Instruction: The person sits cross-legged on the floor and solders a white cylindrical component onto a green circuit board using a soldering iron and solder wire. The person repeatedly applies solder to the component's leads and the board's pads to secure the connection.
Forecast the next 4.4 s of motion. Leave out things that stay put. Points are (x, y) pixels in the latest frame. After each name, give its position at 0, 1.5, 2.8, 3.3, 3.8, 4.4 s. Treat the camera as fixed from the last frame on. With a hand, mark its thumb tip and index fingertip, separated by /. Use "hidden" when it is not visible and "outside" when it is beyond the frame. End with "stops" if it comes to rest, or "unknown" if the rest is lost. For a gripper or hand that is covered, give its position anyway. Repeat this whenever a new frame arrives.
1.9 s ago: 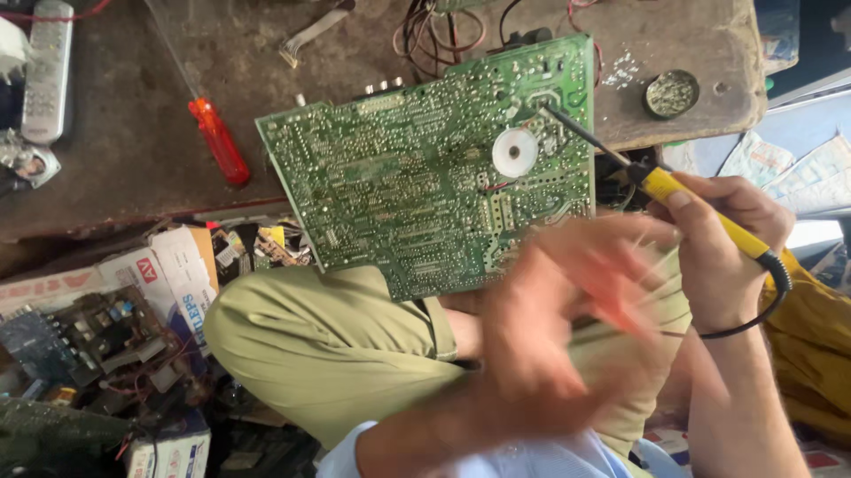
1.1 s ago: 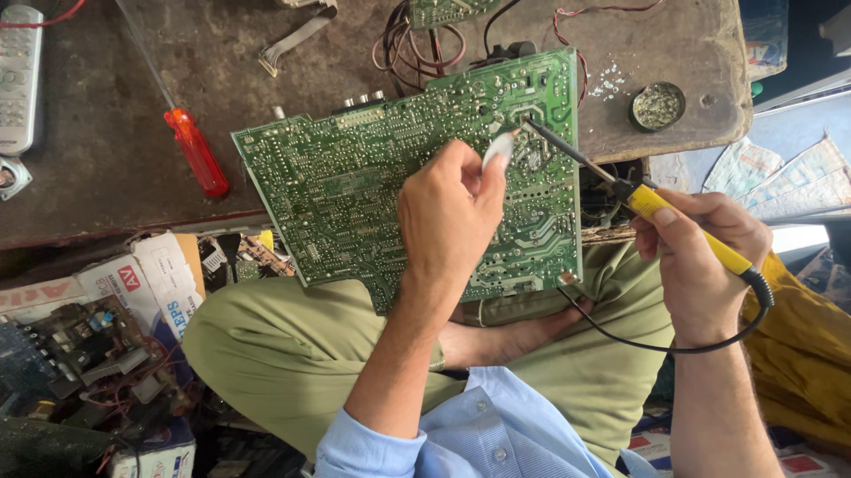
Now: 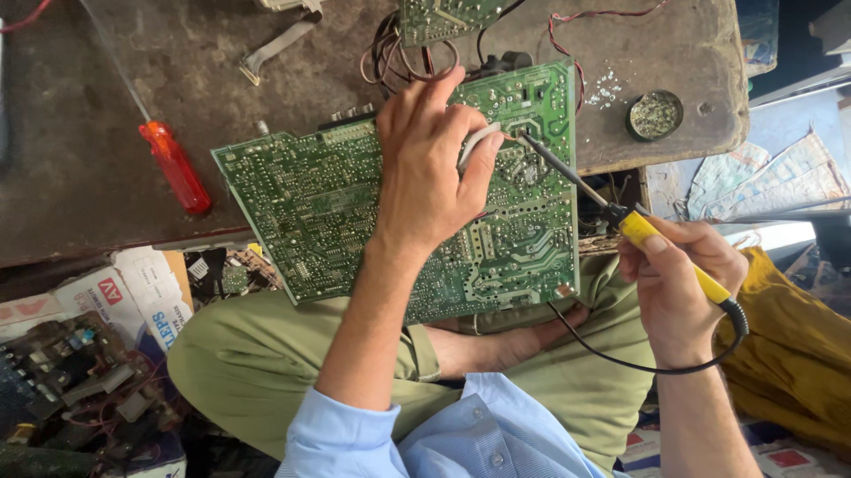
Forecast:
yellow soldering iron: (638, 230) (670, 218) (668, 223) (701, 320) (704, 323) (749, 315)
small white spool of solder wick: (477, 145) (477, 147) (484, 153) (417, 256) outside outside
left hand: (488, 149)/(470, 139) (504, 148)/(487, 136) (508, 146)/(490, 135) (435, 243)/(425, 231) outside (653, 460)/(665, 450)
right hand: (652, 255)/(640, 250) (688, 227)/(679, 235) (694, 235)/(682, 235) (731, 342)/(725, 329) (736, 338)/(736, 331) (761, 347)/(775, 330)

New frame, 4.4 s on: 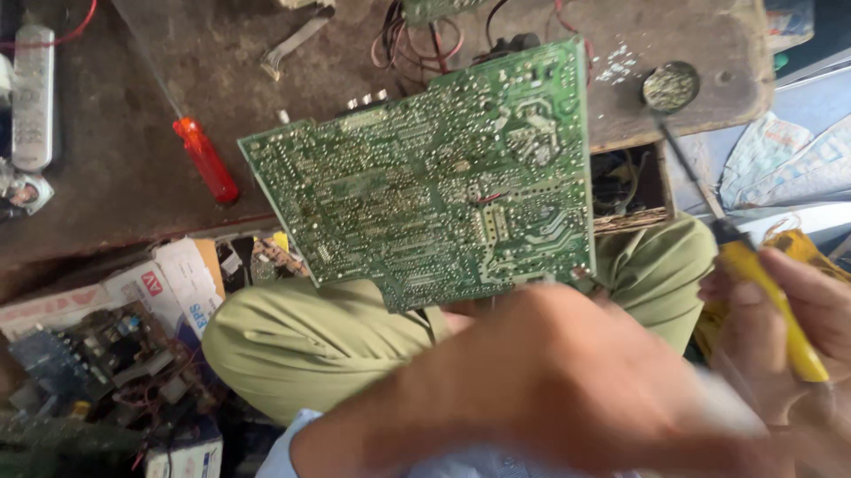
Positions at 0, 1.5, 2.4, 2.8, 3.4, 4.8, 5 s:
yellow soldering iron: (742, 262) (638, 246) (631, 227) (636, 219) (641, 226) (682, 189) (697, 182)
small white spool of solder wick: (718, 402) (494, 142) (494, 135) (495, 130) (494, 129) (499, 136) (502, 135)
left hand: (636, 383)/(646, 371) (509, 135)/(492, 132) (508, 126)/(490, 123) (509, 119)/(491, 119) (506, 117)/(490, 117) (513, 124)/(494, 120) (515, 125)/(497, 120)
right hand: (752, 290)/(768, 275) (650, 256)/(660, 243) (647, 236)/(650, 229) (653, 232)/(654, 224) (659, 239)/(662, 232) (708, 197)/(693, 201) (718, 186)/(709, 193)

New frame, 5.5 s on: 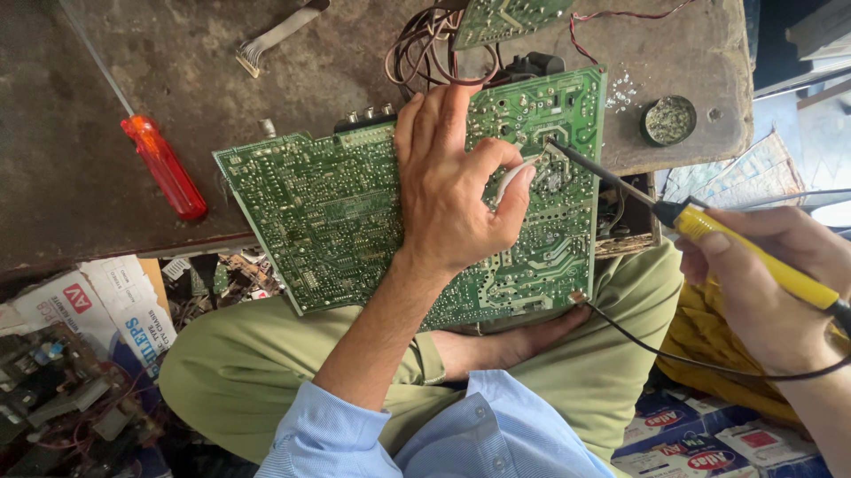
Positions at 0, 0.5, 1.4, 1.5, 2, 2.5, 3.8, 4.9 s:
yellow soldering iron: (695, 223) (686, 226) (680, 226) (685, 220) (694, 211) (672, 238) (649, 240) (650, 230)
right hand: (716, 231)/(711, 228) (703, 238)/(714, 226) (701, 233)/(705, 230) (706, 226)/(698, 231) (715, 220)/(701, 230) (682, 244)/(700, 233) (667, 254)/(661, 238) (682, 240)/(663, 228)

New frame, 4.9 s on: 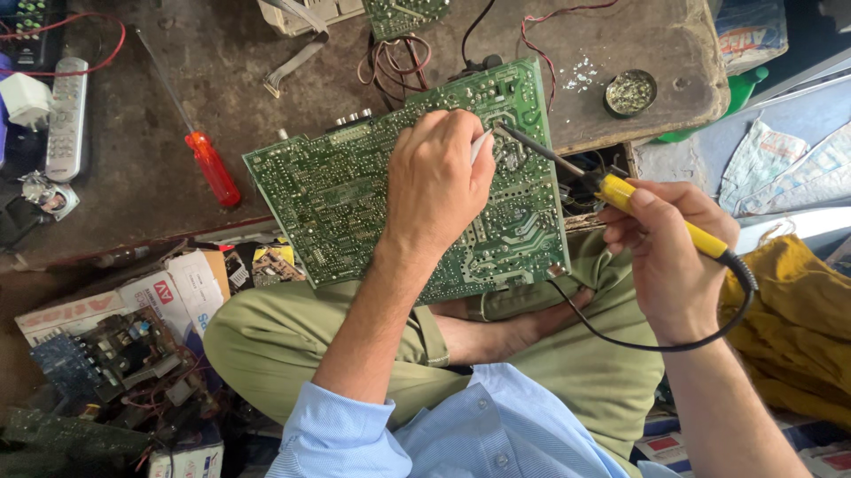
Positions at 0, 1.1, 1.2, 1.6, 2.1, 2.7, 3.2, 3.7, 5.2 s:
yellow soldering iron: (618, 193) (800, 259) (822, 269) (786, 268) (780, 264) (778, 264) (785, 265) (786, 269) (779, 263)
small white spool of solder wick: (479, 146) (170, 281) (297, 238) (498, 186) (497, 211) hidden hidden hidden hidden
left hand: (492, 138)/(474, 138) (194, 281)/(182, 273) (323, 238)/(312, 230) (516, 179)/(519, 179) (528, 205)/(528, 203) (596, 307)/(616, 304) (599, 314)/(619, 311) (605, 315)/(622, 314) (602, 323)/(615, 326)
right hand: (648, 198)/(632, 190) (824, 294)/(812, 273) (846, 303)/(836, 282) (808, 295)/(807, 279) (805, 292)/(798, 271) (799, 299)/(788, 283) (801, 323)/(766, 312) (802, 320)/(762, 329) (795, 308)/(777, 291)

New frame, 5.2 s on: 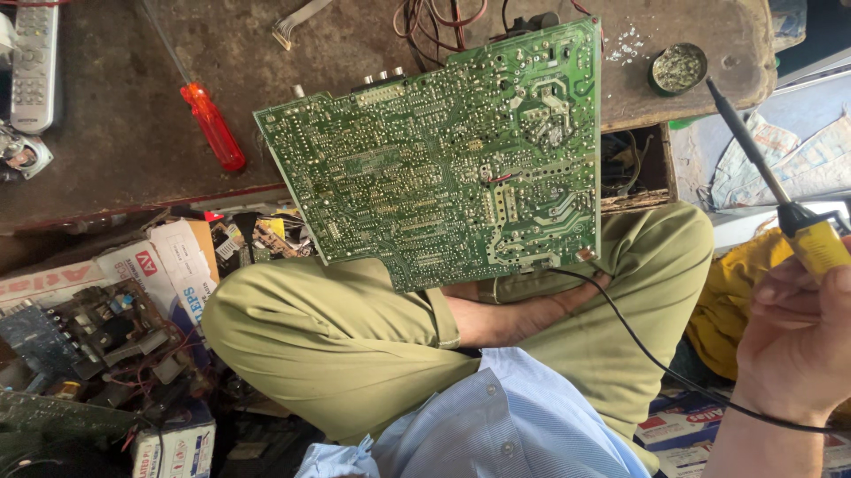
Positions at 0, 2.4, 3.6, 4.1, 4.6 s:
yellow soldering iron: (818, 246) hidden (712, 163) (708, 163) (733, 172)
left hand: (652, 301)/(664, 305) (547, 151)/(541, 124) (641, 41)/(646, 27) (645, 38)/(649, 26) (697, 19)/outside

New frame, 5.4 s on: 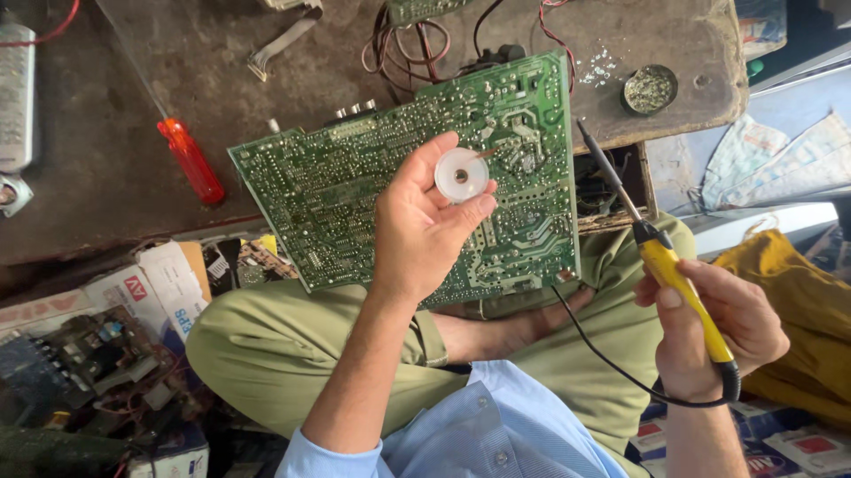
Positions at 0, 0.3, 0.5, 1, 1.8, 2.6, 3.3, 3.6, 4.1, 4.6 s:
yellow soldering iron: (658, 258) (645, 269) (635, 272) (605, 263) (604, 255) (636, 255) (627, 260) (621, 253) (615, 248) (611, 247)
small white spool of solder wick: (461, 174) (453, 147) (472, 164) (482, 164) (488, 160) (477, 153) (498, 159) (500, 156) stops
left hand: (488, 195)/(458, 137) (483, 184)/(446, 120) (498, 198)/(470, 136) (511, 192)/(476, 143) (519, 182)/(480, 143) (489, 169)/(462, 151) (514, 171)/(489, 155) (516, 169)/(488, 149) stops
right hand: (674, 284)/(685, 274) (657, 295)/(665, 279) (643, 292)/(657, 277) (613, 280)/(632, 266) (612, 272)/(631, 259) (648, 278)/(660, 265) (639, 277)/(648, 265) (634, 274)/(641, 258) (631, 270)/(637, 256) (627, 268)/(633, 253)

